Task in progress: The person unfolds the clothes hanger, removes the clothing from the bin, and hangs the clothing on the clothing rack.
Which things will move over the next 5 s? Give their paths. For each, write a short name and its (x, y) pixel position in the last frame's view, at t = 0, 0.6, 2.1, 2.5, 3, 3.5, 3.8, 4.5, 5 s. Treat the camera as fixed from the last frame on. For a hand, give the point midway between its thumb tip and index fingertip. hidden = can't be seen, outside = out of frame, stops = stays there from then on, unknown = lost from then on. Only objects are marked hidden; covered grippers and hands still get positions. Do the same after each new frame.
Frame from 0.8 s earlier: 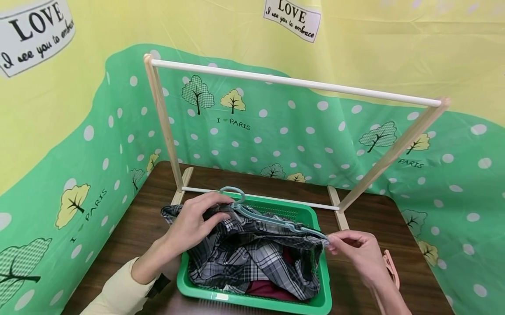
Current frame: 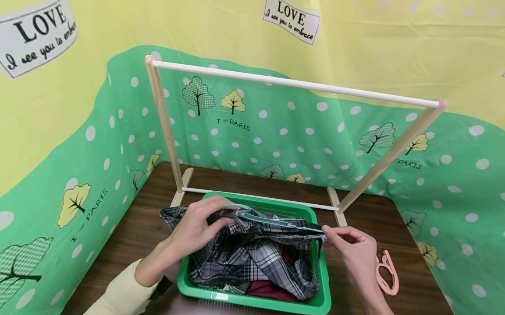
light blue folding hanger: (242, 213) (246, 214) (242, 217) (244, 219) (245, 221) (242, 214) (246, 216) (252, 207) (256, 207)
right hand: (335, 229) (328, 231) (297, 244) (301, 227) (309, 222) (300, 220) (293, 228) (300, 232) (302, 232)

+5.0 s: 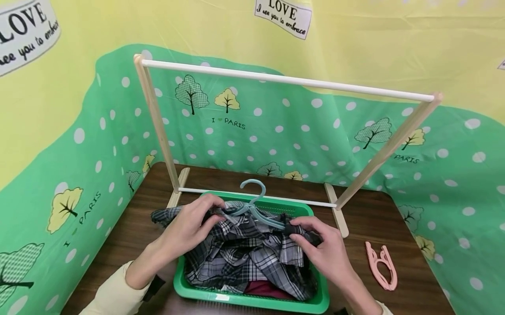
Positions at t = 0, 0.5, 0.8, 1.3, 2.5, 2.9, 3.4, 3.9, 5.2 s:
light blue folding hanger: (252, 207) (256, 209) (257, 207) (262, 202) (260, 211) (261, 212) (263, 203) stops
left hand: (231, 214) (235, 217) (232, 212) (230, 222) (230, 211) (221, 208) (232, 221) (232, 228) (236, 220)
right hand: (299, 231) (286, 228) (286, 224) (295, 220) (308, 214) (294, 228) (296, 223) (295, 228) (298, 223)

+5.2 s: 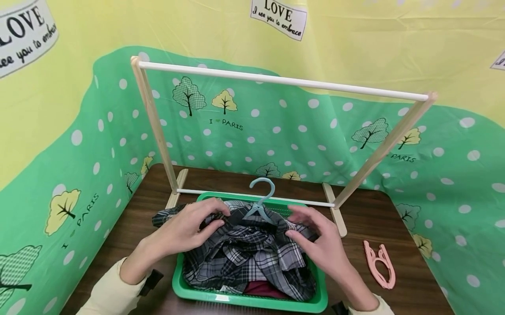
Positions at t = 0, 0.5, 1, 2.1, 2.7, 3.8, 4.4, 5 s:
black and gray plaid shirt: (246, 249) (247, 248) (248, 249) (248, 247) (248, 244) (249, 242) (246, 234) (263, 222)
light blue folding hanger: (259, 207) (259, 208) (261, 208) (258, 202) (260, 198) (261, 197) (273, 188) (301, 172)
left hand: (234, 221) (237, 222) (243, 222) (233, 214) (220, 223) (222, 233) (184, 238) (193, 237)
right hand: (296, 223) (293, 230) (294, 232) (308, 232) (309, 228) (310, 228) (318, 224) (345, 213)

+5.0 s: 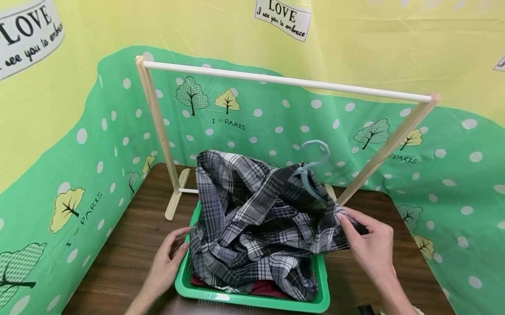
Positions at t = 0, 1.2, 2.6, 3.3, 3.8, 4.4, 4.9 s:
black and gray plaid shirt: (265, 221) (335, 199) (335, 197) (336, 197) (338, 196) (336, 192) (336, 189)
light blue folding hanger: (304, 171) (392, 134) (383, 123) stops
right hand: (348, 212) (435, 186) (433, 181) (358, 248) (331, 255) (334, 246) (349, 236)

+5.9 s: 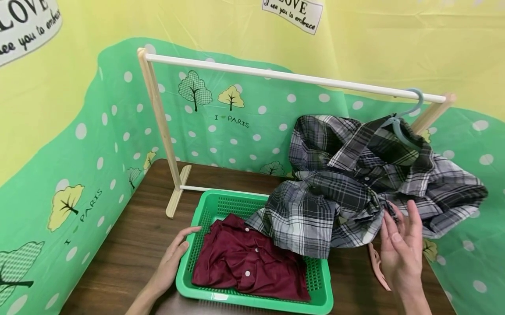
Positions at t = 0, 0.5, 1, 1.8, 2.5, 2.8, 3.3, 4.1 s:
right hand: (409, 217) (385, 219) (392, 221) (353, 228) (337, 224) (345, 219) (365, 210) (348, 215)

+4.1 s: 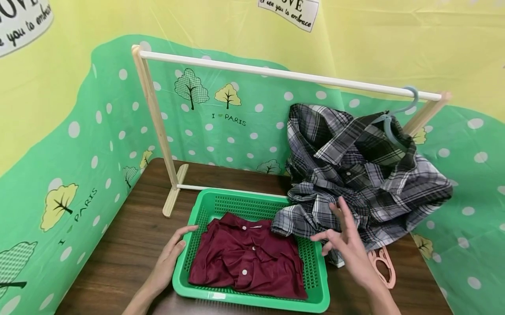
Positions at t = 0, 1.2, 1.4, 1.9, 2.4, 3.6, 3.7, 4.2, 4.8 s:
right hand: (345, 212) (363, 204) (360, 205) (354, 208) (341, 206) (336, 212) (336, 214) (351, 203) (345, 207)

